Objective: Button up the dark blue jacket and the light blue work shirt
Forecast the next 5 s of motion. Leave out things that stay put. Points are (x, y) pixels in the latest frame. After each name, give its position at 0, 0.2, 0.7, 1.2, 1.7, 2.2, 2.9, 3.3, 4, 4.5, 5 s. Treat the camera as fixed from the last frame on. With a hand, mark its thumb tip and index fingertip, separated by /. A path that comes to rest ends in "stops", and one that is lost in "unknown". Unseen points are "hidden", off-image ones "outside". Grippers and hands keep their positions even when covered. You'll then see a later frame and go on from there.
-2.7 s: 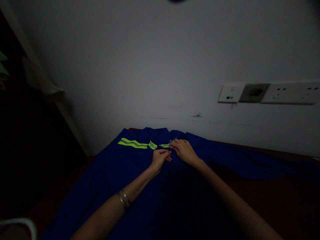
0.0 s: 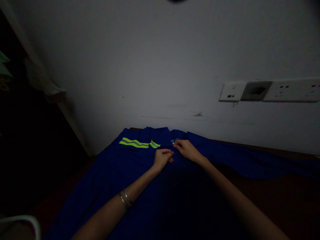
dark blue jacket with reflective stripes: (160, 182) (161, 182) (160, 183) (156, 187) (150, 189) (149, 191) stops
left hand: (174, 153)/(173, 153) (173, 153)/(172, 153) (173, 154)/(174, 156) (141, 151)/(142, 155) (138, 175)/(141, 175) (137, 177)/(141, 176) (142, 172)/(143, 173) (147, 167)/(142, 170) (144, 171)/(141, 173) (143, 173)/(139, 174) (142, 173)/(140, 174)
right hand: (175, 145)/(174, 148) (178, 143)/(176, 145) (181, 141)/(180, 142) (173, 146)/(169, 142) (151, 170)/(150, 171) (147, 172)/(147, 170) (148, 168)/(147, 168) (147, 165)/(145, 165) (145, 167)/(144, 168) (146, 166)/(146, 165) (144, 169)/(144, 170)

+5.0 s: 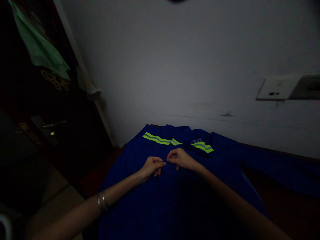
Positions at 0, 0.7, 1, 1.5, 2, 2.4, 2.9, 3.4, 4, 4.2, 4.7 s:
left hand: (167, 163)/(164, 165) (167, 162)/(164, 164) (169, 158)/(166, 161) (170, 168)/(172, 163) (175, 178)/(174, 164) (164, 159)/(164, 161) (167, 160)/(167, 161) (159, 155)/(159, 157) (164, 151)/(160, 149) (169, 166)/(165, 165) (170, 175)/(167, 173)
right hand: (168, 160)/(168, 161) (170, 160)/(169, 161) (170, 158)/(168, 159) (166, 152)/(169, 159) (168, 158)/(169, 161) (168, 157)/(169, 160) (169, 157)/(168, 159) (174, 153)/(174, 156) (182, 142)/(181, 144) (181, 142)/(180, 145) (175, 160)/(175, 163)

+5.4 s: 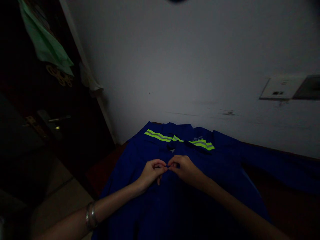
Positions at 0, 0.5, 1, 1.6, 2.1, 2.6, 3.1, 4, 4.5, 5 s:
right hand: (171, 168)/(168, 168) (170, 167)/(168, 167) (170, 167)/(168, 167) (171, 166)/(164, 162) (173, 166)/(168, 167) (171, 166)/(169, 167) (173, 166)/(172, 167) (172, 166)/(174, 173) (170, 163)/(173, 171) (169, 162)/(172, 170)

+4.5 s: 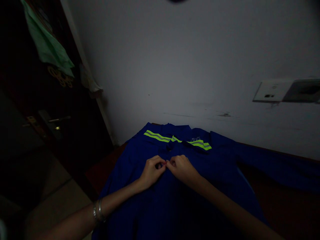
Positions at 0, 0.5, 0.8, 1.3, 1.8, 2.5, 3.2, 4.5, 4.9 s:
left hand: (166, 165)/(167, 166) (166, 165)/(168, 166) (166, 165)/(168, 166) (167, 165)/(168, 166) (166, 164)/(168, 167) (156, 154)/(156, 155) (166, 184)/(164, 185) (171, 161)/(168, 166) (167, 159)/(166, 165)
right hand: (168, 161)/(171, 169) (168, 161)/(170, 168) (169, 161)/(171, 168) (170, 161)/(171, 168) (169, 162)/(171, 170) (179, 159)/(181, 166) (177, 151)/(180, 159) (170, 168)/(170, 165) (167, 168)/(169, 165)

